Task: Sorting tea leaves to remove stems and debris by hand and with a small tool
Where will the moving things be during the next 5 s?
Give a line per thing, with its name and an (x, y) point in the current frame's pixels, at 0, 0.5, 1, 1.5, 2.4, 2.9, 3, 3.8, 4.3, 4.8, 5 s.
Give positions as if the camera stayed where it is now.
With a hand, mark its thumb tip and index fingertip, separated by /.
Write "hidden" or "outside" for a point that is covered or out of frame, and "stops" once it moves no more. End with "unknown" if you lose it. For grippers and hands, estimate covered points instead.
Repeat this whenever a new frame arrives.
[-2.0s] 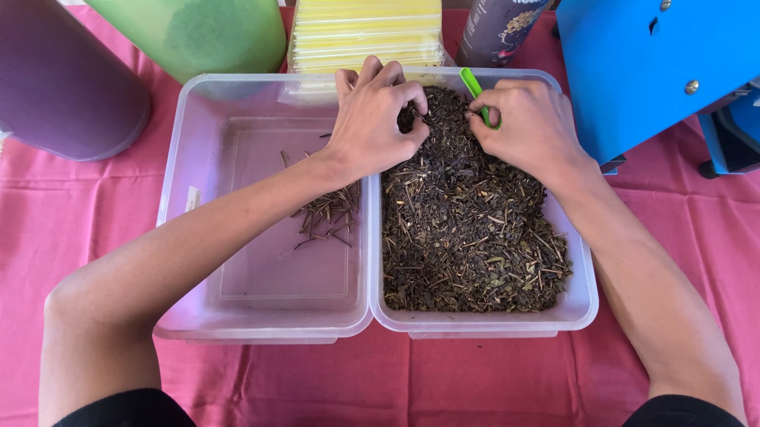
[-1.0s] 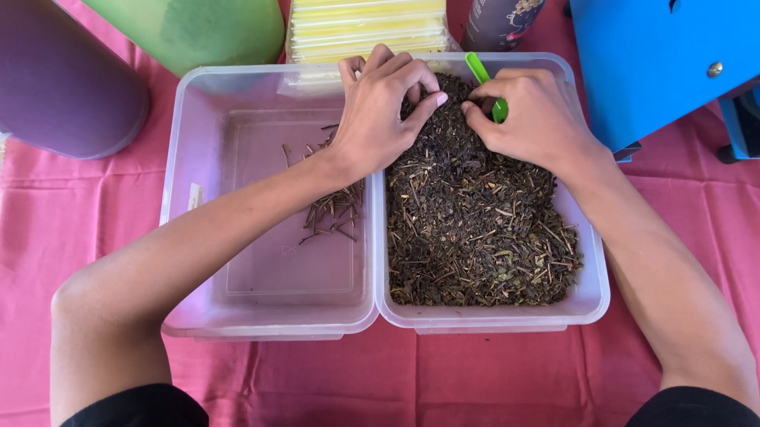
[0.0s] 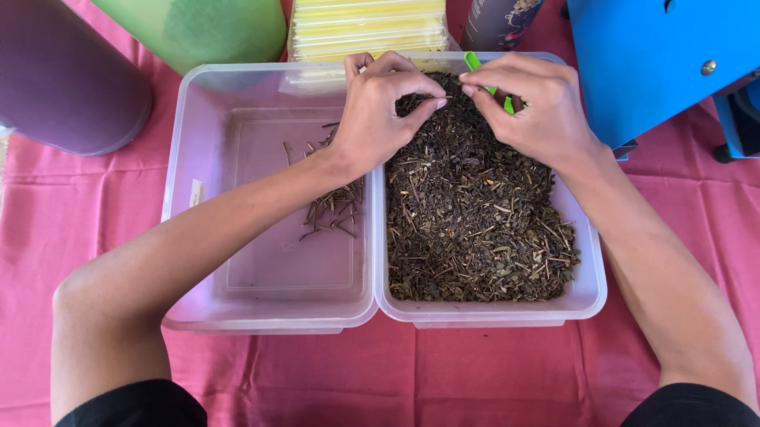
green plastic scoop: (492, 90) (492, 90) (492, 90) (492, 90) (492, 90) (520, 68) (511, 73) (479, 78) (483, 78) (485, 71) (488, 73)
thin brown tea stem: (445, 97) (455, 99) (417, 96) (365, 114) hidden hidden hidden hidden hidden hidden hidden
left hand: (444, 102)/(445, 97) (451, 108)/(453, 94) (410, 100)/(418, 95) (354, 112)/(368, 119) (453, 109)/(453, 94) (441, 97)/(461, 72) (440, 90)/(459, 71) (450, 71)/(414, 104) (469, 149)/(456, 107) (455, 125)/(459, 119) (457, 122)/(460, 118)
right hand: (462, 84)/(458, 78) (456, 94)/(454, 94) (425, 95)/(420, 87) (426, 115)/(424, 90) (480, 97)/(493, 80) (529, 58)/(512, 23) (511, 56)/(517, 44) (464, 67)/(473, 58) (477, 57)/(486, 43) (471, 64)/(487, 47) (474, 73)/(482, 8)

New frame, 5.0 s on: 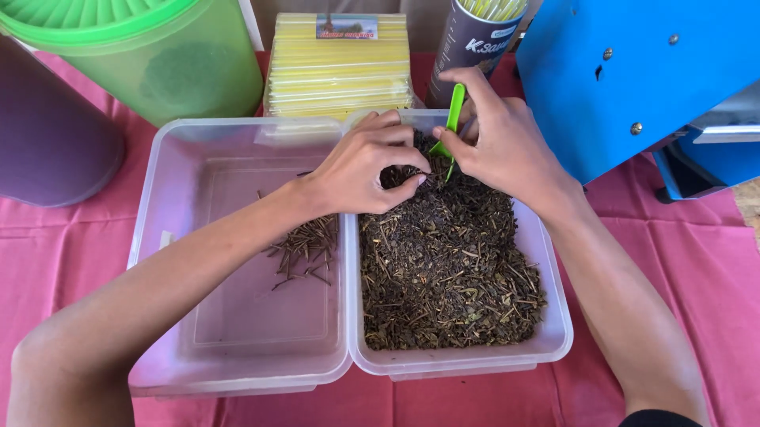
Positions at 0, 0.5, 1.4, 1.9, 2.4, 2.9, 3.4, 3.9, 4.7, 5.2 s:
green plastic scoop: (448, 135) (462, 149) (504, 127) stops
left hand: (423, 178)/(426, 174) (418, 169)/(426, 167) (408, 154)/(411, 148) (408, 157)/(410, 155) stops
right hand: (436, 135)/(439, 81) (440, 151)/(433, 109) (430, 173)/(419, 162) (433, 176)/(420, 161) (431, 169)/(415, 153) (431, 170)/(419, 154) (426, 170)/(414, 154) (428, 171)/(414, 153) (430, 171)/(423, 164) (427, 164)/(416, 152)

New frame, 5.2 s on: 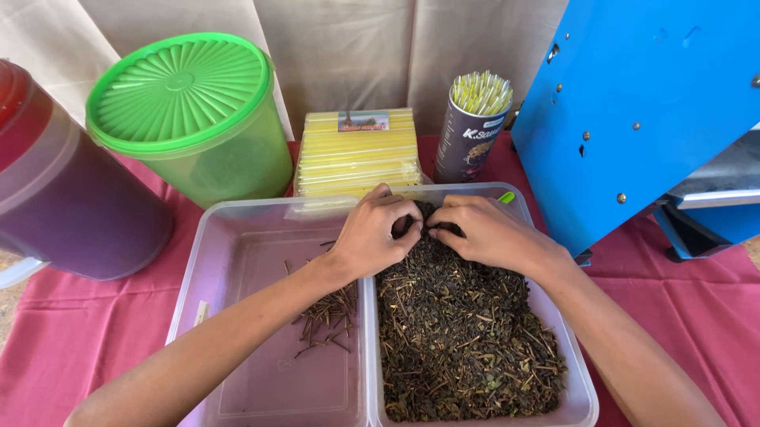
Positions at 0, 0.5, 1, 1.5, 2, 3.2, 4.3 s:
left hand: (420, 226)/(418, 226) (418, 228)/(417, 227) (418, 227)/(417, 227) (419, 227)/(418, 225) (419, 227)/(417, 227) (391, 211)/(413, 209) (415, 221)/(422, 217)
right hand: (437, 235)/(426, 224) (440, 235)/(426, 227) (441, 237)/(425, 223) (440, 236)/(429, 228) (442, 239)/(427, 226) (416, 251)/(410, 232) (431, 231)/(421, 221)

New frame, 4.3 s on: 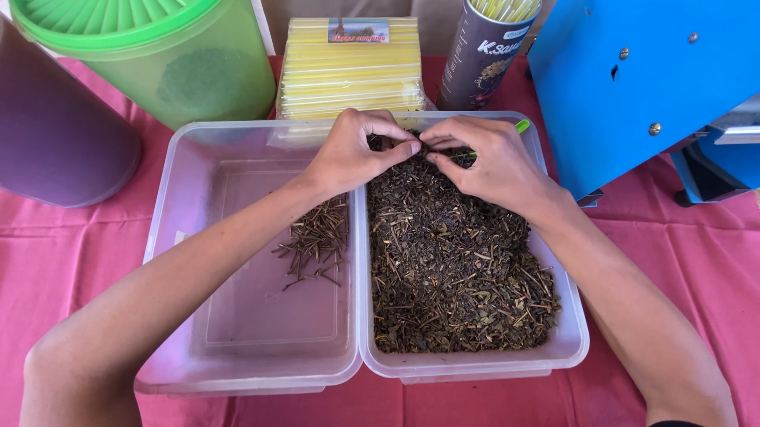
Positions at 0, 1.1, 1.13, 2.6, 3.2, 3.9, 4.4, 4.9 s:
green plastic scoop: (499, 140) (499, 140) (499, 140) (494, 149) (460, 144) (482, 150) (463, 130) (455, 130)
left hand: (415, 147)/(424, 143) (410, 149)/(420, 140) (410, 149)/(421, 140) (418, 151)/(418, 146) (419, 151)/(420, 147) (410, 154)/(421, 146) (421, 161)/(428, 148) (429, 173)/(421, 136)
right hand: (432, 160)/(423, 147) (446, 151)/(441, 148) (446, 148)/(441, 145) (508, 147)/(503, 123) (458, 148)/(457, 139) (479, 139)/(485, 148) (458, 124)/(463, 134) (451, 116)/(461, 129)

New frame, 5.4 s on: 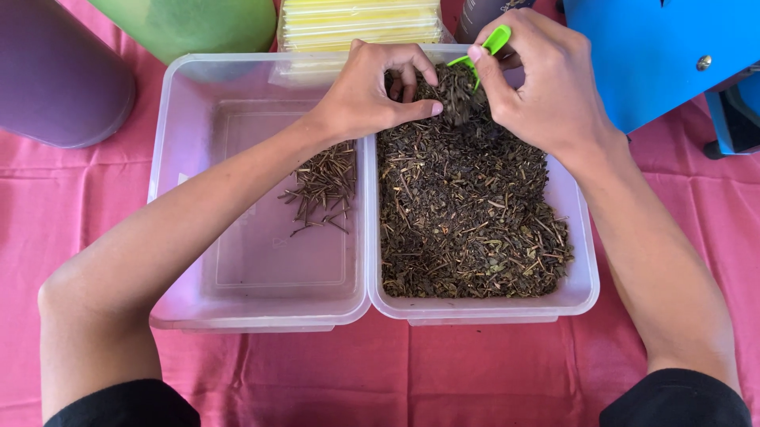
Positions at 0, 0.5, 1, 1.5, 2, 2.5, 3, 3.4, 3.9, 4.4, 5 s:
green plastic scoop: (477, 59) (503, 58) (485, 71) (488, 68) (482, 69) (482, 69) (483, 70) (485, 69) (486, 68) (494, 77) (487, 79)
left hand: (444, 110)/(433, 90) (437, 92)/(442, 86) (433, 87)/(442, 85) (439, 110)/(447, 92) (444, 114)/(450, 110) (431, 106)/(441, 100) (443, 107)/(450, 111) (442, 104)/(445, 105) (442, 98)/(443, 110) (449, 98)/(447, 97) (445, 117)/(462, 93)
right hand: (478, 47)/(482, 57) (503, 53)/(511, 41) (475, 59)/(479, 58) (478, 52)/(488, 63) (473, 60)/(488, 67) (475, 56)/(483, 63) (478, 56)/(488, 60) (479, 56)/(487, 61) (481, 55)/(490, 59) (489, 60)/(494, 52) (487, 48)/(493, 49)

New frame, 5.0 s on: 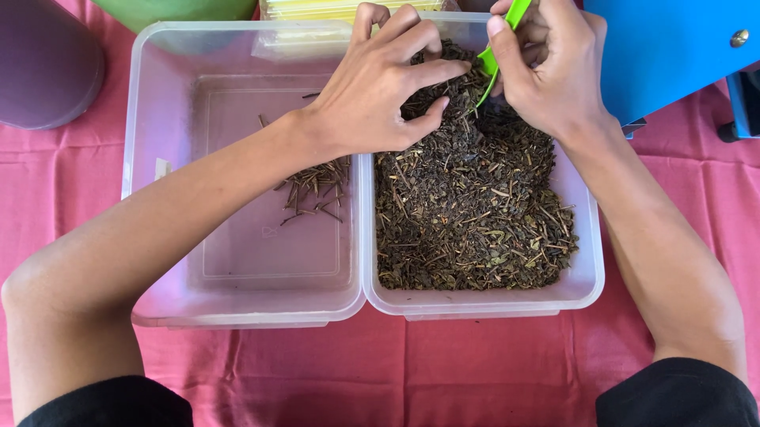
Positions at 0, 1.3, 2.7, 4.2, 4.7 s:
left hand: (445, 97)/(465, 70) (465, 73)/(466, 75) (433, 61)/(432, 65) stops
right hand: (494, 17)/(500, 19) (482, 36)/(490, 27) (504, 21)/outside (462, 59)/(462, 60) (462, 62)/(464, 63)

